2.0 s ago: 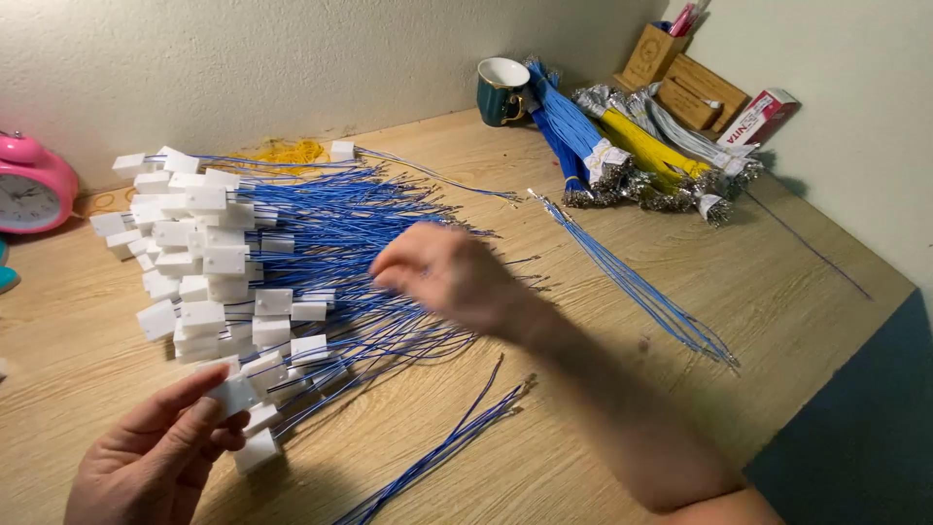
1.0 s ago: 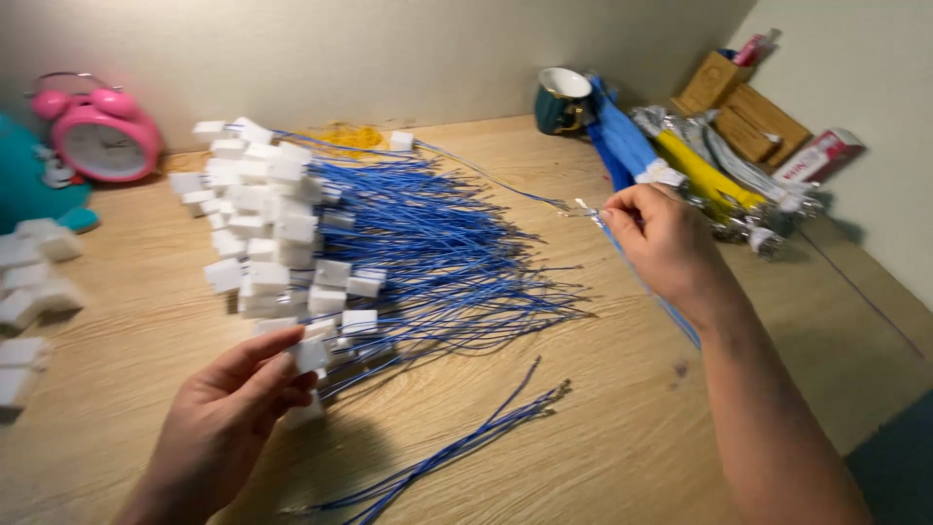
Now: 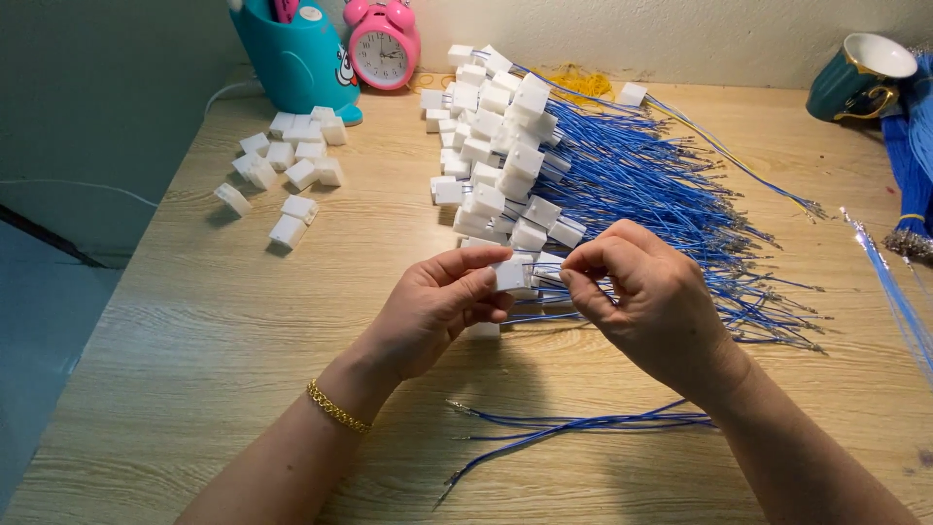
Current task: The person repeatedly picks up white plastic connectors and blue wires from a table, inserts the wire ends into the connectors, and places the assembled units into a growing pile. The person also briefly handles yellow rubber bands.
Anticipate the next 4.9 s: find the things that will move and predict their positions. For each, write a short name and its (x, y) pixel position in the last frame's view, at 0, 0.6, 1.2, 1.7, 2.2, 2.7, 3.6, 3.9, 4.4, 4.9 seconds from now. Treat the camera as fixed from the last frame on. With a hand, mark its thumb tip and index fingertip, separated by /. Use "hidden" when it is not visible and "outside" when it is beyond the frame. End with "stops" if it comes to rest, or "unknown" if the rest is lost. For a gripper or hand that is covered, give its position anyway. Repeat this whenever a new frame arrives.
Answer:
white plastic connector: (509, 274) (519, 279) (518, 255) (509, 252) (509, 252) (509, 252) hidden hidden hidden hidden
white plastic connector: (329, 172) (329, 172) (329, 172) (329, 172) (327, 162) (484, 217) (519, 254) (543, 259) (557, 271) (548, 256)
light blue wire: (609, 292) (589, 295) (567, 258) hidden hidden hidden hidden hidden hidden hidden
dark blue wire: hidden hidden hidden hidden hidden (549, 418) (618, 380) (687, 265) (644, 269) (690, 265)
left hand: (492, 278)/(510, 255) (498, 281)/(516, 261) (503, 259)/(513, 233) (441, 174)/(440, 145) (321, 163)/(331, 161) (473, 236)/(478, 189) (511, 266)/(519, 239) (541, 264)/(546, 248) (548, 258)/(561, 249) (529, 256)/(547, 234)
right hand: (569, 272)/(572, 273) (556, 276)/(561, 278) (577, 261)/(568, 253) (614, 228)/(610, 210) (599, 242)/(592, 225) (550, 402)/(557, 401) (563, 381)/(565, 384) (633, 263)/(625, 256) (591, 273)/(577, 278) (631, 254)/(633, 254)

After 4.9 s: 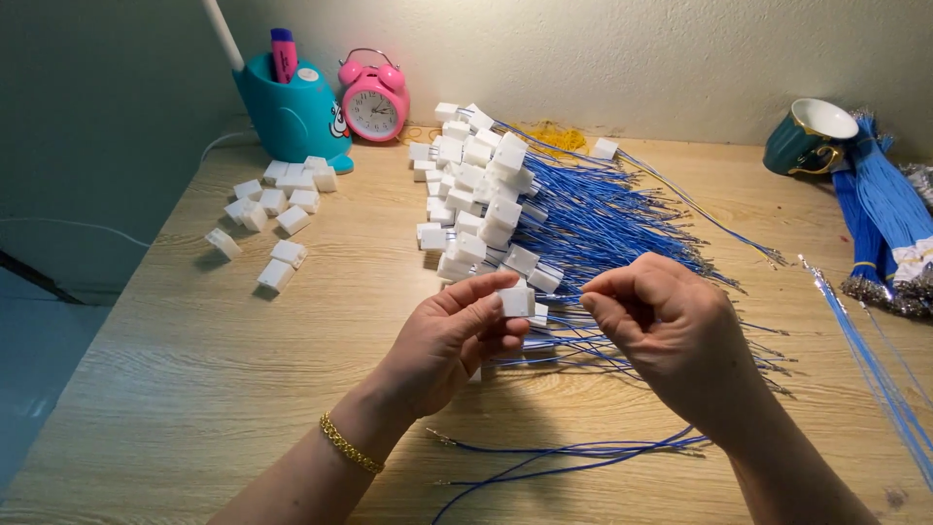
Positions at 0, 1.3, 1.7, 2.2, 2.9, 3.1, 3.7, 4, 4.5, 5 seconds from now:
white plastic connector: (516, 300) (531, 324) (480, 295) (473, 288) (493, 289) (494, 290) (493, 293) (496, 293) (502, 303) (507, 308)
dark blue wire: (641, 312) (597, 344) (592, 303) (591, 305) (625, 305) (560, 285) (532, 286) (532, 287) (525, 295) (524, 302)
light blue wire: (897, 357) (897, 357) (897, 357) outside (742, 282) (634, 332) (588, 322) (589, 322) (578, 324) (557, 326)
left hand: (498, 301)/(516, 279) (516, 320)/(538, 303) (466, 295)/(483, 274) (462, 285)/(475, 265) (484, 291)/(496, 271) (482, 290)/(498, 271) (480, 292)/(498, 276) (484, 291)/(501, 277) (490, 299)/(506, 283) (494, 304)/(506, 280)
right hand: (588, 301)/(590, 301) (558, 319)/(564, 326) (601, 298)/(597, 292) (892, 307)/(900, 317) (750, 280)/(752, 274) (579, 313)/(583, 309) (552, 294)/(558, 302) (550, 295)/(555, 303) (539, 303)/(547, 307) (529, 307)/(536, 318)

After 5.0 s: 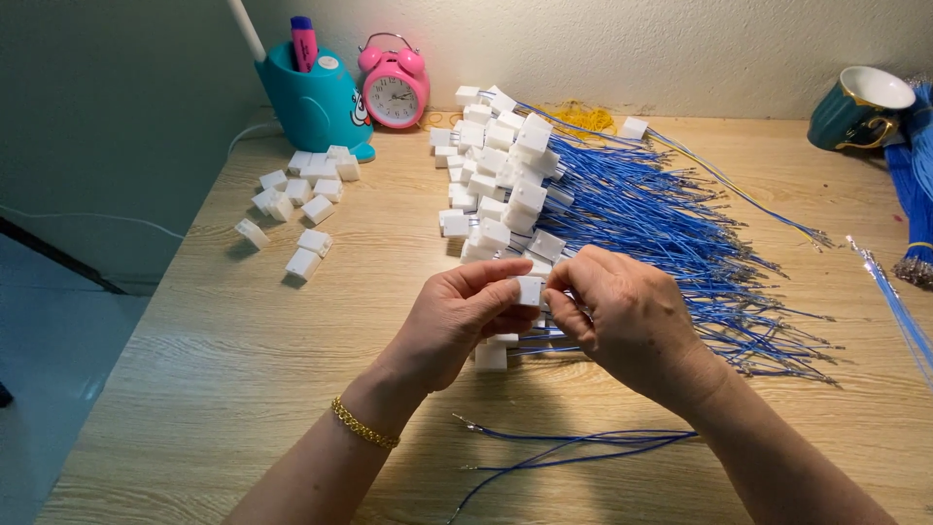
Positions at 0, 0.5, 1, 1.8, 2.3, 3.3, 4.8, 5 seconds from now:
white plastic connector: (529, 290) (526, 272) (513, 290) (513, 290) (513, 290) hidden hidden hidden
white plastic connector: (302, 264) (302, 264) (381, 275) (546, 298) (494, 250) (515, 273) (520, 297) (521, 300)
dark blue wire: (547, 284) (568, 268) hidden hidden hidden hidden hidden hidden
light blue wire: (580, 303) (558, 281) hidden hidden hidden hidden hidden hidden
dark blue wire: hidden hidden hidden hidden (557, 422) (648, 284) (614, 306) (609, 307)
left hand: (516, 287)/(528, 263) (516, 268)/(516, 244) (315, 259)/(297, 244) (537, 332)/(543, 274) (477, 256)/(490, 236) (495, 277)/(519, 259) (511, 296)/(532, 284) (513, 296)/(531, 286)
right hand: (552, 289)/(559, 300) (579, 274)/(580, 269) (593, 313)/(592, 283) (557, 292)/(560, 274) (526, 395)/(535, 392) (602, 282)/(597, 289) (568, 302)/(565, 302) (567, 298)/(571, 300)

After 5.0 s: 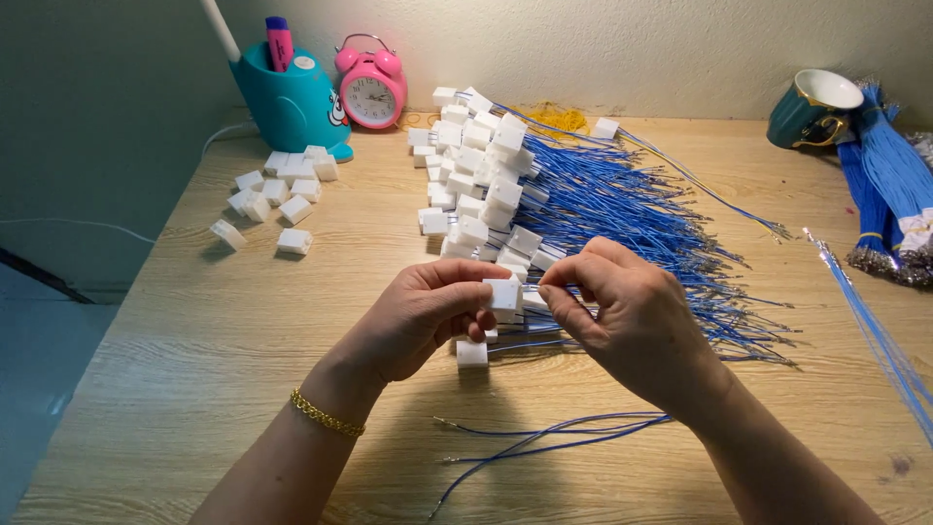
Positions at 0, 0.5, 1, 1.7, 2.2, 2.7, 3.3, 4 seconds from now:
white plastic connector: (501, 296) (506, 302) (462, 272) (463, 280) (493, 276) (485, 274) (491, 280) (516, 255)
dark blue wire: (586, 300) (575, 306) (586, 281) (582, 287) (617, 275) (529, 263) (521, 269) (561, 247)
light blue wire: hidden hidden (893, 352) (902, 359) (736, 248) (573, 286) (555, 281) (575, 253)
left hand: (493, 292)/(511, 282) (498, 299)/(512, 287) (457, 270)/(474, 257) (458, 278)/(476, 266) (482, 277)/(500, 263) (472, 274)/(492, 258) (484, 280)/(496, 267) (444, 238)/(441, 214)
right hand: (546, 292)/(549, 294) (536, 294)/(539, 296) (860, 275)/(858, 296) (871, 287)/(900, 308) (751, 246)/(745, 241) (543, 274)/(546, 277) (531, 266)/(540, 273) (549, 245)/(550, 245)

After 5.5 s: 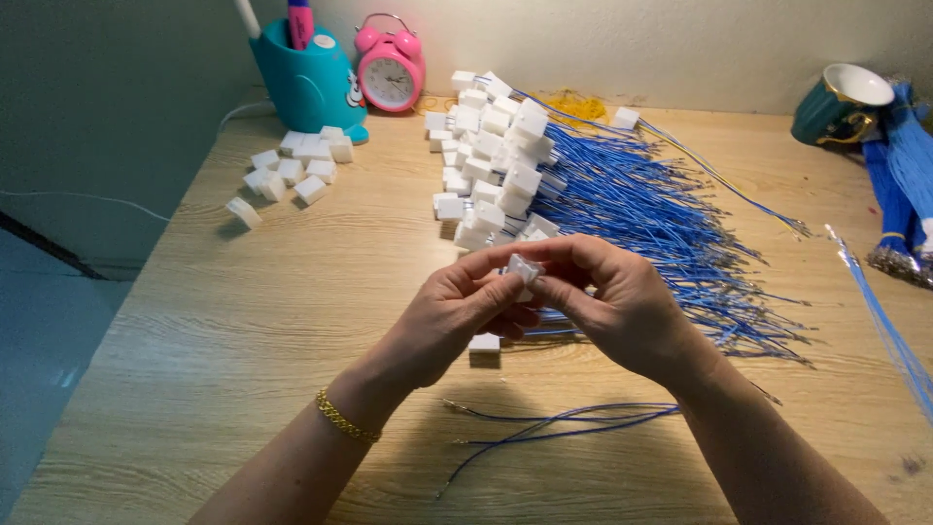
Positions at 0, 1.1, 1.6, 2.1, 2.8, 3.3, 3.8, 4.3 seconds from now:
white plastic connector: (520, 276) (478, 256) (477, 258) (475, 272) (464, 289) (436, 275) (511, 281) (515, 283)
dark blue wire: (561, 417) (511, 453) (508, 444) (525, 319) (486, 266) (451, 283) (604, 292) (597, 289)
left hand: (518, 278)/(536, 247) (477, 257)/(489, 235) (476, 255)/(490, 233) (457, 252)/(470, 243) (457, 280)/(462, 266) (427, 260)/(436, 250) (493, 276)/(506, 259) (498, 279)/(515, 263)
right hand: (525, 287)/(516, 252) (505, 425)/(523, 425) (512, 440)/(522, 433) (543, 316)/(540, 303) (554, 275)/(552, 264) (560, 275)/(557, 270) (583, 285)/(584, 299) (568, 282)/(570, 298)

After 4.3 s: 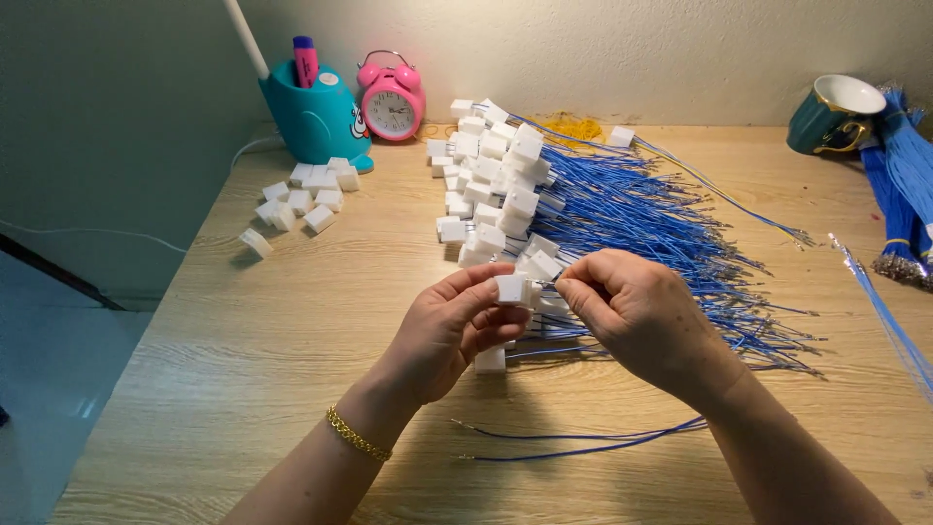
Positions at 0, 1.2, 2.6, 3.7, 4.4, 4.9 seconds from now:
white plastic connector: (512, 289) (520, 295) (499, 289) (486, 290) (514, 301) (517, 302)
dark blue wire: (601, 295) (593, 311) (572, 290) (611, 311) (578, 295) (552, 294)
light blue wire: hidden hidden hidden (903, 269) (625, 308) (560, 290)
left hand: (496, 285)/(513, 270) (504, 290)/(519, 276) (485, 287)/(498, 271) (473, 290)/(487, 274) (499, 301)/(515, 284) (500, 300)/(517, 285)
right hand: (564, 286)/(567, 301) (554, 284)/(564, 301) (547, 290)/(555, 277) (909, 249)/(907, 269) (594, 300)/(598, 313) (559, 299)/(566, 312)

